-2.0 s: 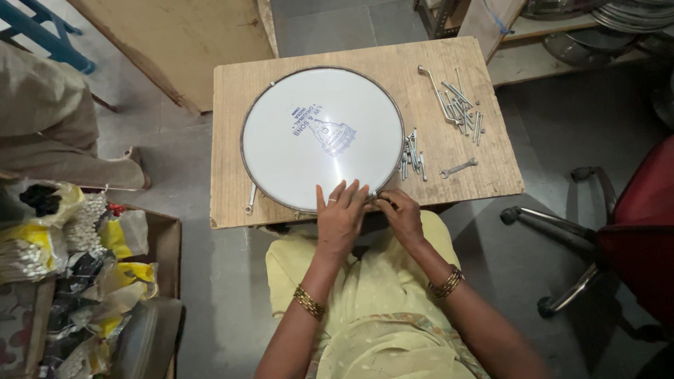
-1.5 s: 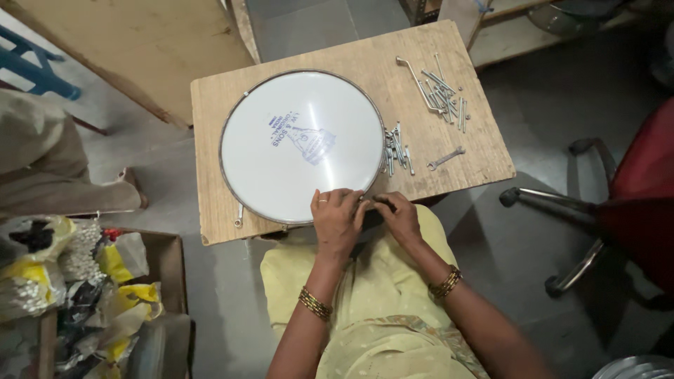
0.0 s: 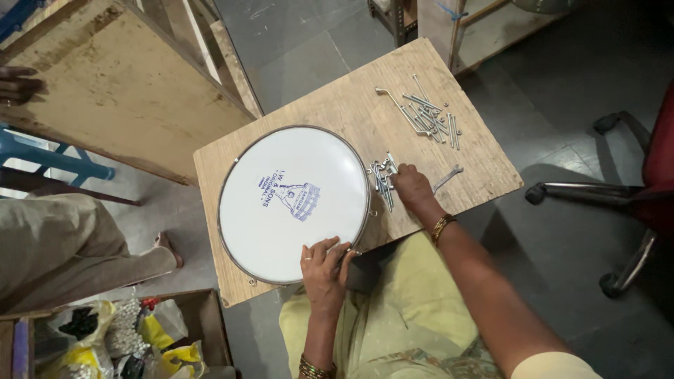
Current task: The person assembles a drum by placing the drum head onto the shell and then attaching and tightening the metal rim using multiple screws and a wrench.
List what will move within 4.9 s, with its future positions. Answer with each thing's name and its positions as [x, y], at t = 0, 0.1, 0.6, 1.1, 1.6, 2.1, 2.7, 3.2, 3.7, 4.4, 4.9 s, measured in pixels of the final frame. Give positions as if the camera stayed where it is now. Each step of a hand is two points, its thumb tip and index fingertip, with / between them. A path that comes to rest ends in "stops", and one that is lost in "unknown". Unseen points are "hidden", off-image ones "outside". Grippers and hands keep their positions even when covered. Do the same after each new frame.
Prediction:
small metal nut: hidden hidden [394, 172] [399, 195] [365, 250] [362, 252] hidden hidden hidden hidden hidden
right hand: [398, 183]/[396, 181] [403, 184]/[398, 180] [398, 184]/[395, 181] [397, 199]/[399, 190] [375, 248]/[372, 247] [368, 247]/[363, 247] [368, 248]/[361, 247] [366, 244]/[356, 252] [365, 242]/[356, 246] stops

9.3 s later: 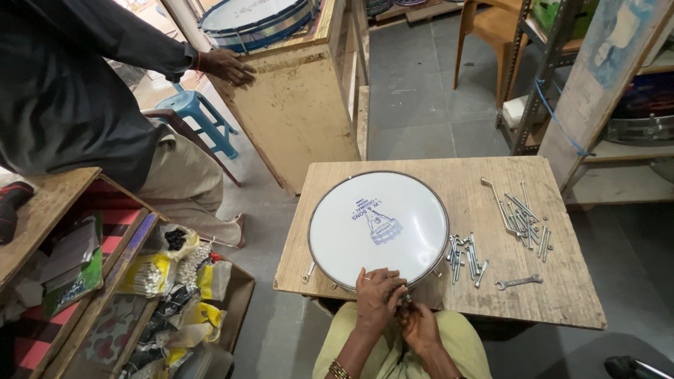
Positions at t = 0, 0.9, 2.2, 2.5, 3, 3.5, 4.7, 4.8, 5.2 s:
right hand: [414, 299]/[407, 301] [412, 292]/[404, 295] [414, 301]/[403, 299] [411, 297]/[402, 297] [412, 302]/[401, 302] [412, 303]/[404, 303] [409, 312]/[423, 307] [413, 309]/[425, 299] [418, 310]/[428, 307]

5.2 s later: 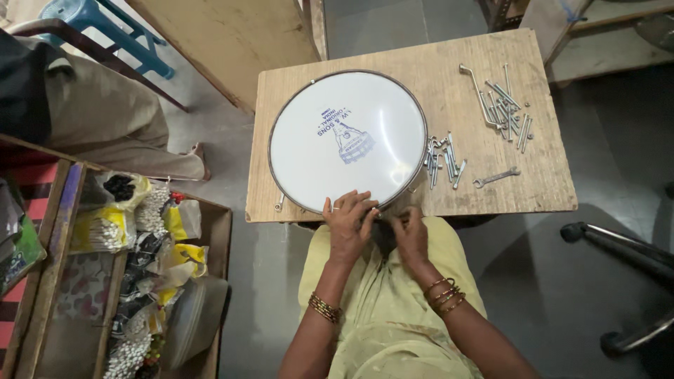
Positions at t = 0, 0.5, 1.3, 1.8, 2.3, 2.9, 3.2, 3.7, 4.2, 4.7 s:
right hand: [392, 217]/[401, 213] [388, 216]/[386, 213] [389, 217]/[379, 218] stops

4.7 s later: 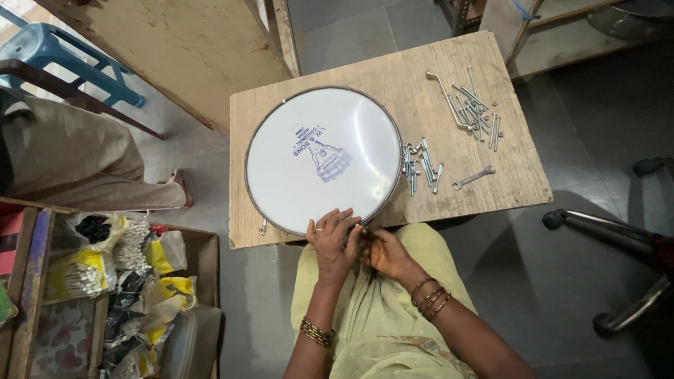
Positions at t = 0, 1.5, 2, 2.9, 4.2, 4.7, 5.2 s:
left hand: [359, 228]/[358, 220] [359, 231]/[357, 223] [358, 231]/[356, 222] [360, 229]/[357, 220] [356, 232]/[355, 222] [352, 233]/[350, 223] [349, 229]/[342, 210]
right hand: [374, 229]/[364, 234] [372, 229]/[365, 231] [369, 229]/[364, 233] [368, 225]/[364, 231] [366, 231]/[358, 233] [361, 231]/[352, 233] [404, 213]/[400, 217]

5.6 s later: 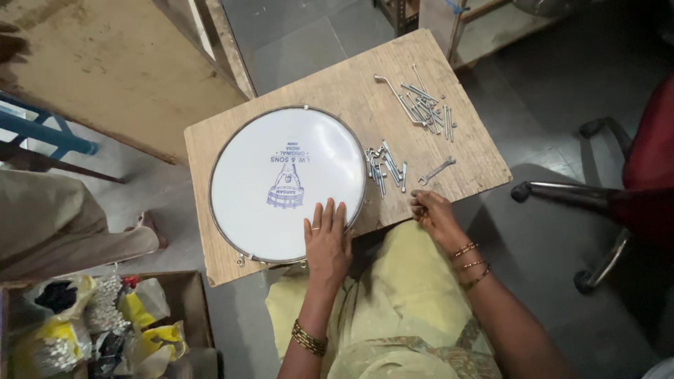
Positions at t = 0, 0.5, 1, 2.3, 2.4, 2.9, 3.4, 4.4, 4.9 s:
silver hooked tension bolt: hidden hidden [378, 150] [379, 219] [376, 219] [374, 215] [371, 213] [365, 205] [367, 207]
right hand: [420, 195]/[414, 195] [389, 166]/[388, 166] [379, 164]/[379, 162] [384, 218]/[378, 219] [384, 219]/[379, 223] [386, 220]/[382, 220] [383, 216]/[379, 215] [368, 215]/[366, 202] [366, 209]/[368, 206]

